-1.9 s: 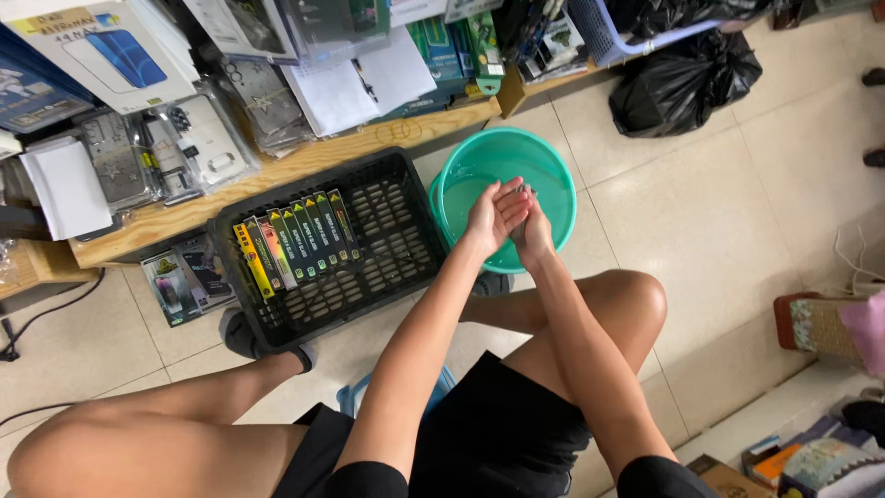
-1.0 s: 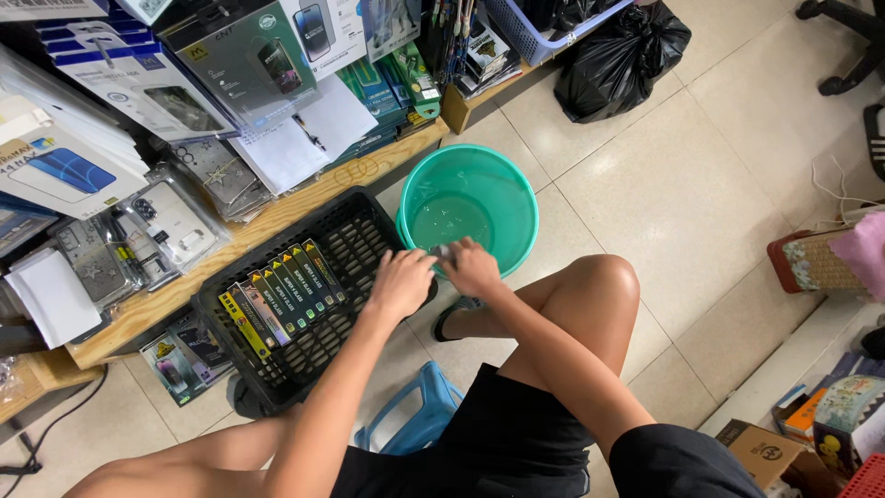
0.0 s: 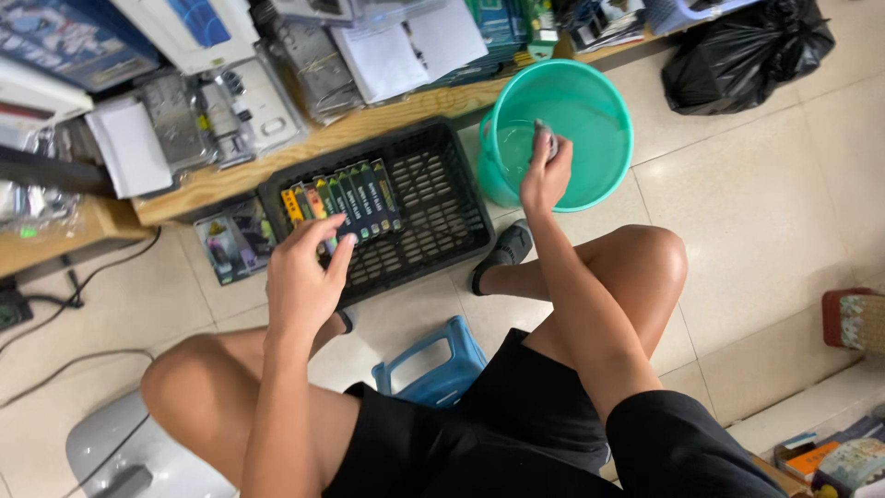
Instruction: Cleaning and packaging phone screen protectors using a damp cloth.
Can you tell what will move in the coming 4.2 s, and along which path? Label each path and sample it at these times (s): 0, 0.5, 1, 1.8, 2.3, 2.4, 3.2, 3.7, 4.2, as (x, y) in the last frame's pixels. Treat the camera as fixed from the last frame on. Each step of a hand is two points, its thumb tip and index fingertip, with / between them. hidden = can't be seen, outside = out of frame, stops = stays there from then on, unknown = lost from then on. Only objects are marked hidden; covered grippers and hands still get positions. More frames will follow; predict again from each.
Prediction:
gray cleaning cloth: (549, 142) (372, 195) (402, 179) (385, 189) (390, 201) (392, 200) (340, 182) (347, 178) (331, 183)
left hand: (353, 238)/(347, 220) (374, 205)/(372, 183) (351, 230)/(322, 192) (357, 190)/(350, 192) (371, 192)/(363, 181) (394, 219)/(385, 203) (317, 202)/(310, 176) (280, 181)/(283, 171) (266, 193)/(258, 184)
right hand: (548, 137)/(550, 140) (393, 170)/(365, 160) (455, 143)/(444, 150) (390, 157)/(386, 161) (406, 176)/(428, 191) (417, 167)/(437, 181) (397, 222)/(386, 190) (464, 98)/(438, 122) (416, 173)/(417, 164)

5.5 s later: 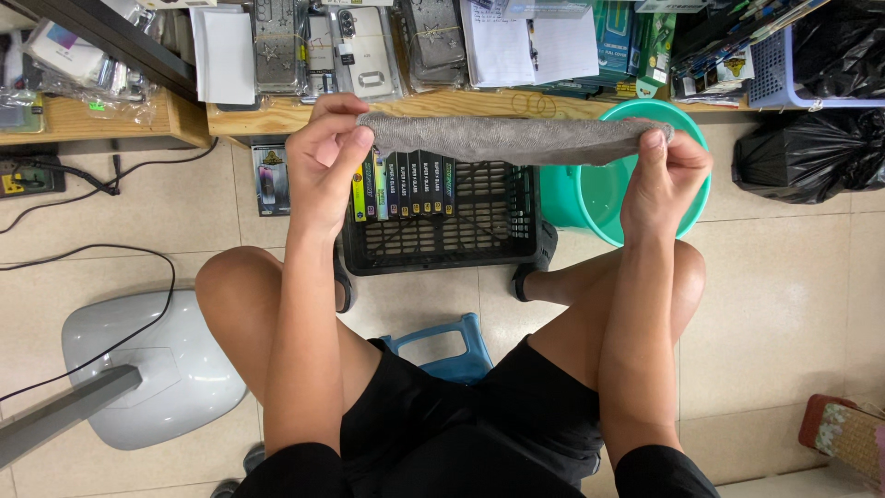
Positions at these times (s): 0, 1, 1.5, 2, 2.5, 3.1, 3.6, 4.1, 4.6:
gray cleaning cloth: (509, 138) (484, 125) (491, 131) (501, 135) (498, 139) (475, 143) (484, 146) (469, 144) (446, 156)
left hand: (371, 132)/(376, 134) (373, 124)/(343, 78) (372, 124)/(364, 103) (361, 130)/(375, 135) (370, 136)/(361, 130) (369, 119)/(364, 107) (479, 174)/(479, 153) (455, 158)/(458, 143) (403, 132)/(406, 121)
right hand: (650, 132)/(642, 149) (615, 118)/(625, 108) (628, 113)/(632, 110) (645, 116)/(649, 116) (645, 113)/(645, 115) (587, 123)/(595, 112) (484, 164)/(486, 159) (505, 168)/(479, 154) (491, 180)/(502, 168)

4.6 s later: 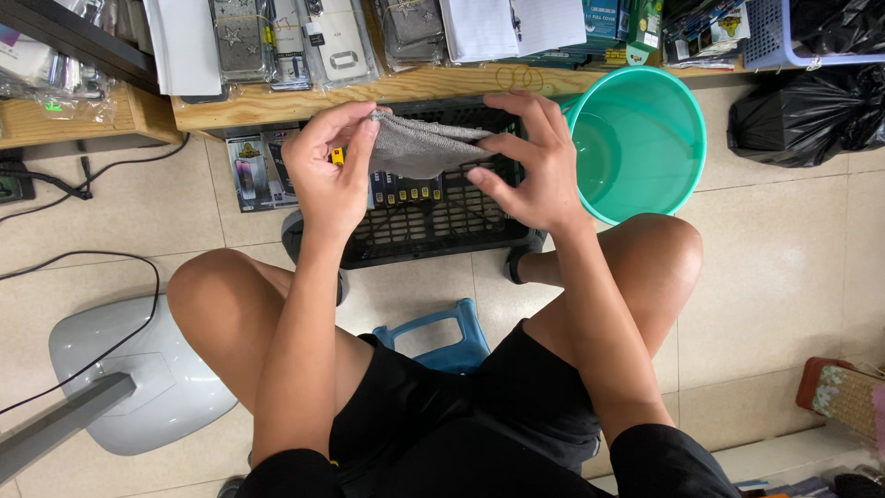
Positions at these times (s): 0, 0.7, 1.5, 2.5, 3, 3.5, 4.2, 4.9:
gray cleaning cloth: (422, 145) (457, 125) (635, 90) (605, 107) (583, 111) (589, 100) (416, 210) (595, 96)
anti-static screen protector box: (436, 188) (436, 188) (436, 188) (430, 146) (446, 166) (460, 193) (346, 211) (538, 166)
left hand: (373, 122)/(375, 110) (430, 128)/(445, 119) (477, 159)/(476, 157) (439, 181)/(446, 166) (450, 194)/(450, 193) (482, 169)/(455, 142) (372, 150)/(438, 141) (490, 179)/(476, 129)
right hand: (471, 170)/(484, 154) (489, 137)/(482, 142) (666, 99)/(643, 77) (650, 121)/(623, 89) (626, 122)/(601, 93) (625, 118)/(597, 80) (405, 276)/(394, 197) (640, 104)/(601, 79)

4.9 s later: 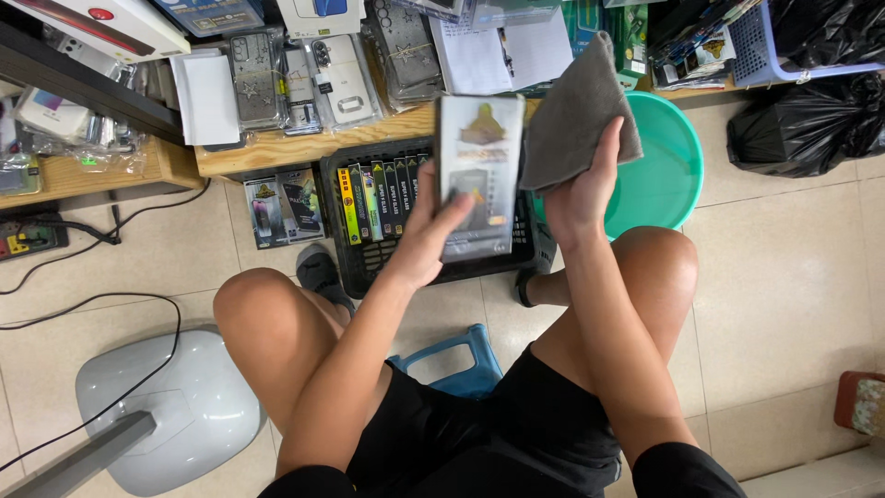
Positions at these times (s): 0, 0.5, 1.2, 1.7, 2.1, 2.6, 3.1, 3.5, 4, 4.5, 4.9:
gray cleaning cloth: (581, 122) (498, 183) (543, 135) (462, 195) (440, 175) (529, 130) (477, 197) (513, 116) (435, 170) (450, 251) (532, 156)
anti-static screen protector box: (478, 177) (435, 140) (450, 169) (419, 158) (433, 238) (437, 191) (421, 195) (476, 237) (390, 175) (351, 150) (413, 152)
left hand: (483, 201)/(470, 157) (431, 156)/(379, 98) (464, 234)/(406, 116) (408, 137)/(366, 99) (400, 145)/(415, 115) (377, 148)/(394, 104) (398, 142)/(389, 121) (478, 184)/(476, 156) (358, 161)/(394, 154) (282, 140)/(290, 154) (425, 163)/(405, 141)
right hand: (623, 127)/(586, 106) (482, 202)/(501, 205) (601, 140)/(539, 115) (439, 215)/(453, 161) (446, 228)/(437, 151) (575, 141)/(537, 121) (482, 226)/(473, 206) (564, 128)/(506, 111) (427, 227)/(438, 152) (487, 239)/(475, 229) (566, 185)/(551, 166)

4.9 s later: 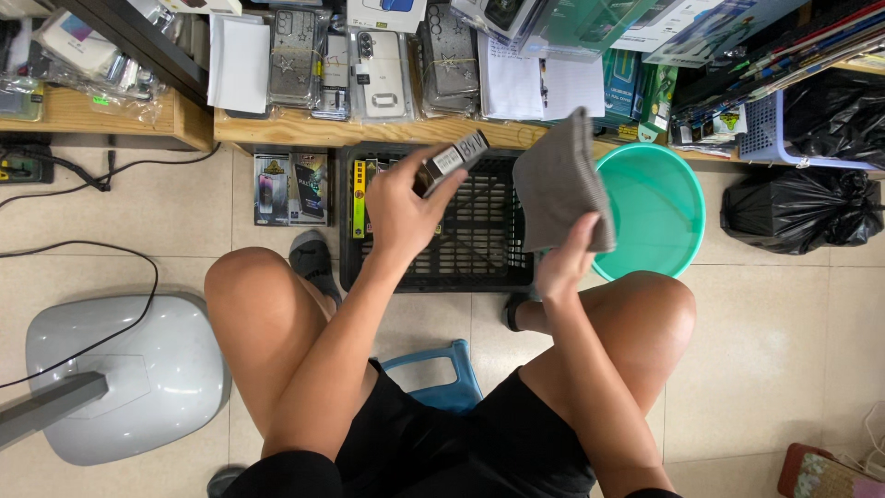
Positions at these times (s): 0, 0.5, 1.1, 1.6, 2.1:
gray cleaning cloth: (563, 187) (526, 183) (671, 137) (689, 207) (666, 214)
anti-static screen protector box: (451, 160) (486, 212) (478, 180) (472, 187) (466, 191)
left hand: (463, 174)/(447, 149) (492, 213)/(501, 191) (488, 194)/(476, 168) (485, 195)/(468, 174) (478, 193)/(462, 173)
right hand: (594, 221)/(577, 200) (534, 217)/(518, 158) (700, 146)/(697, 137) (712, 152)/(719, 186) (678, 193)/(679, 179)

